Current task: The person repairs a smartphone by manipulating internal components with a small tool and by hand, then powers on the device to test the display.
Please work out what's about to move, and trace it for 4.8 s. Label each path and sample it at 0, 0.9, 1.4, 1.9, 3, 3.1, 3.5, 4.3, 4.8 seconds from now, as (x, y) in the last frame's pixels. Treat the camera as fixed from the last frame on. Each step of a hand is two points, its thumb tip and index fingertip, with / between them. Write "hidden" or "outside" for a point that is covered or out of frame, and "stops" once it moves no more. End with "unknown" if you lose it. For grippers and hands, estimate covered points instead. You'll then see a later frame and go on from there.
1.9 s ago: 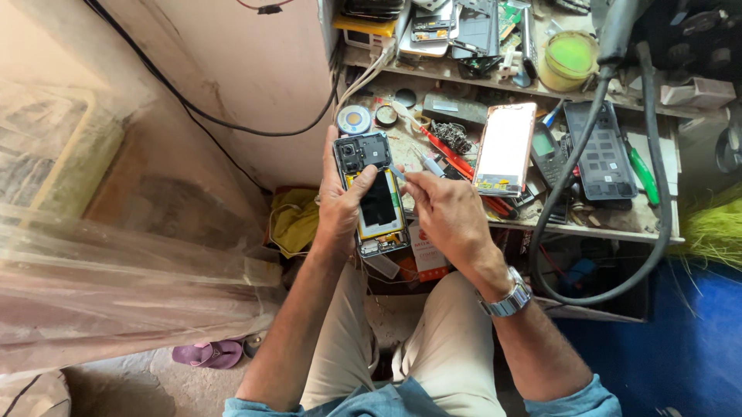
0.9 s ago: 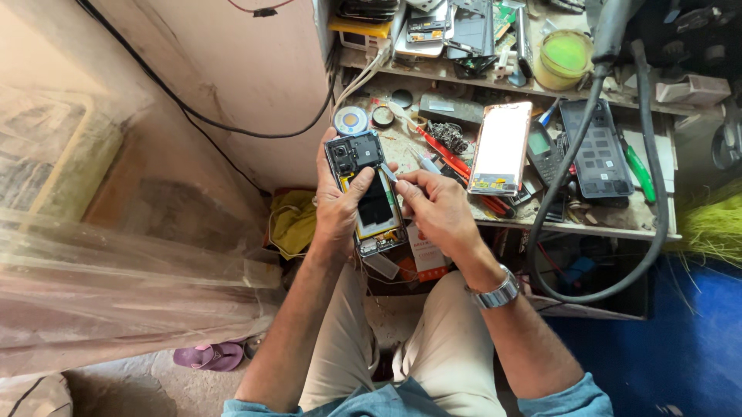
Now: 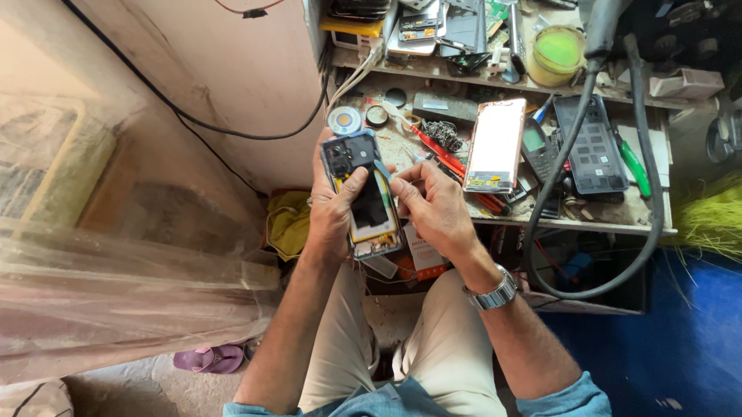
opened smartphone: (363, 195) (372, 204) (380, 207) (381, 210) (379, 212) stops
flat metal pry tool: (387, 175) (387, 199) (407, 133) (394, 201) (387, 201) (386, 200) stops
black motherboard cover with graphite flap: (350, 155) (364, 163) (371, 164) (373, 168) stops
left hand: (362, 172)/(332, 128) (338, 166)/(353, 144) (368, 179)/(373, 150) (363, 180)/(374, 162) (343, 171)/(387, 162) (343, 169)/(382, 157) (342, 173)/(363, 150) stops
right hand: (395, 181)/(397, 185) (380, 208)/(385, 190) (384, 146)/(394, 136) (405, 209)/(398, 193) (398, 214)/(390, 196) (397, 213)/(389, 194) (390, 216)/(383, 197) (393, 223)/(383, 196) (398, 219)/(387, 197)

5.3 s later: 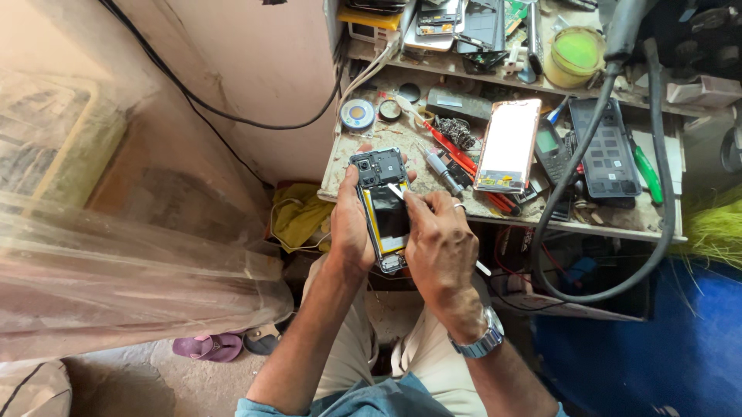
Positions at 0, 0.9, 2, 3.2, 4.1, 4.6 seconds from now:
opened smartphone: (385, 210) (381, 210) (391, 229) (360, 271) (367, 265) (366, 261)
flat metal pry tool: (401, 195) (395, 192) (440, 215) (397, 159) stops
small grey screwdriver: (442, 170) (442, 170) (442, 170) (429, 160) (395, 211) (390, 202)
black motherboard cover with graphite flap: (379, 168) (375, 167) (381, 185) (352, 228) (358, 222) (359, 220)
left hand: (350, 169)/(370, 142) (347, 168)/(368, 143) (363, 184)/(360, 155) (354, 251)/(359, 208) (365, 246)/(367, 201) (365, 243)/(364, 196)
right hand: (413, 213)/(408, 194) (407, 207)/(405, 191) (420, 217)/(408, 213) (434, 170)/(447, 164) (389, 213)/(394, 201) (383, 211)/(393, 197)

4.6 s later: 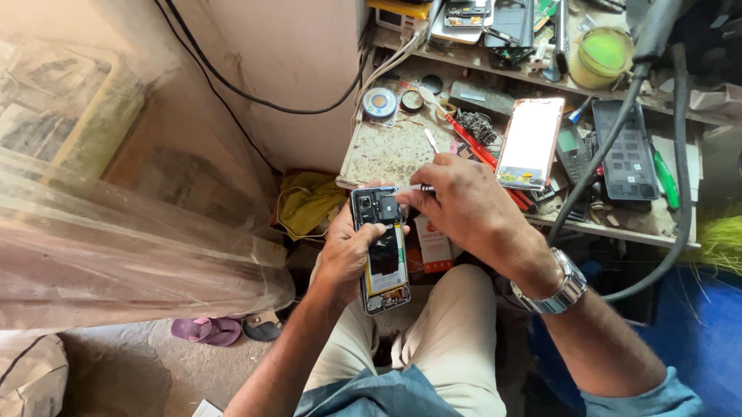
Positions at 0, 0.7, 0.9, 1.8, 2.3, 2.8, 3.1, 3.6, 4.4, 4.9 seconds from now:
opened smartphone: (380, 249) (381, 241) (382, 230) (391, 213) (390, 213) (384, 218) (384, 219) (388, 214) (398, 204) (396, 200)
small grey screwdriver: (415, 189) (412, 176) (417, 167) (428, 155) (437, 147) hidden hidden hidden hidden hidden
black motherboard cover with graphite flap: (376, 207) (380, 197) (382, 187) (391, 168) (390, 168) (382, 172) (386, 174) (383, 169) (394, 155) (393, 152)
left hand: (381, 231)/(381, 184) (383, 220)/(386, 176) (386, 210)/(385, 163) (395, 189)/(394, 146) (393, 190)/(389, 144) (383, 194)/(373, 140) (384, 194)/(377, 145) (385, 189)/(386, 146) (373, 163)/(397, 131) (370, 169)/(381, 124)
right hand: (403, 199)/(413, 186) (403, 188)/(409, 164) (404, 187)/(409, 152) (411, 162)/(418, 144) (432, 155)/(428, 144) (433, 144)/(443, 130) (402, 198)/(394, 154) (404, 190)/(398, 154) (420, 176)/(415, 143) (387, 176)/(417, 142)

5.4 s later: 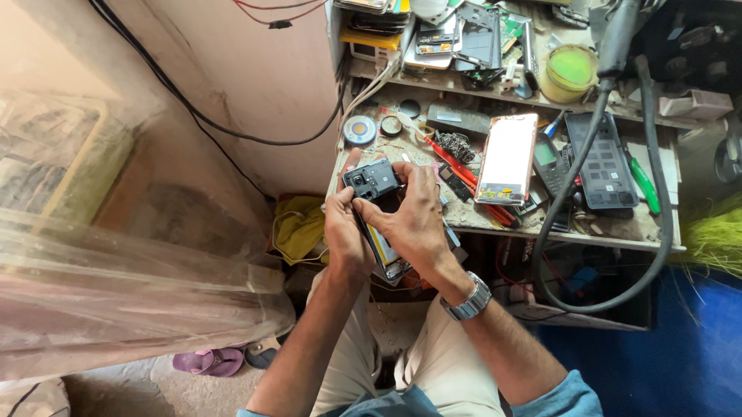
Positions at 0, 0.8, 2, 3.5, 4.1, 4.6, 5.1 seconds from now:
opened smartphone: (378, 227) (375, 228) (370, 269) (372, 336) (374, 345) (390, 339) (389, 341)
black motherboard cover with graphite flap: (372, 180) (371, 182) (422, 159) stops
left hand: (350, 190)/(360, 148) (343, 188)/(355, 147) (360, 259)/(356, 203) (363, 342)/(364, 260) (365, 348)/(364, 266) (374, 353)/(369, 267) (407, 366)/(388, 288)
right hand: (357, 206)/(396, 169) (365, 205)/(396, 174) (404, 222)/(409, 210) (393, 303)/(390, 298) (396, 310)/(389, 307) (411, 324)/(391, 322) (412, 340)/(404, 328)

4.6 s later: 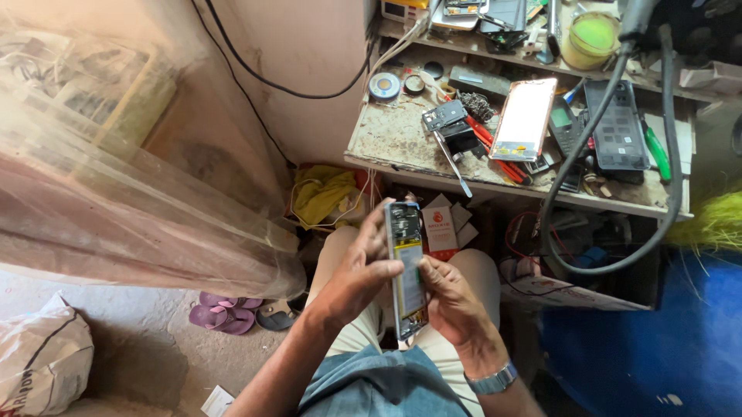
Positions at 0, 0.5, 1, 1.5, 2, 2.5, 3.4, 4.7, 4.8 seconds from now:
left hand: (394, 266)/(392, 201) (422, 292)/(407, 231) (433, 303)/(391, 230) (436, 299)/(385, 225) (430, 306)/(380, 233) (425, 301)/(374, 233) stops
right hand: (427, 264)/(407, 263) (426, 284)/(419, 276) (435, 289)/(426, 281) (444, 284)/(432, 275) (441, 287)/(429, 279) (436, 282)/(427, 273) stops

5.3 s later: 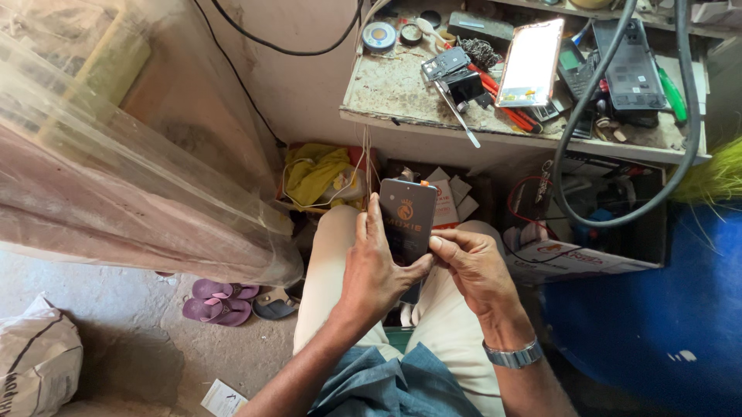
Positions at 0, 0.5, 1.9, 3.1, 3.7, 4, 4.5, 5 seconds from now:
opened smartphone: (405, 237) (407, 243) (404, 277) (405, 287) (402, 283) (403, 280) (384, 281) (380, 268)
left hand: (431, 257)/(368, 190) (398, 241)/(390, 202) (385, 262)/(394, 245) (392, 274)/(397, 257) (387, 280)/(391, 261) (386, 285)/(389, 265) (357, 255)/(363, 246) (337, 258)/(336, 224)
right hand: (437, 242)/(426, 233) (438, 241)/(430, 236) (441, 256)/(433, 237) (441, 268)/(435, 250) (438, 275)/(433, 258) (436, 281)/(432, 263) (421, 296)/(416, 250) (429, 301)/(417, 294)

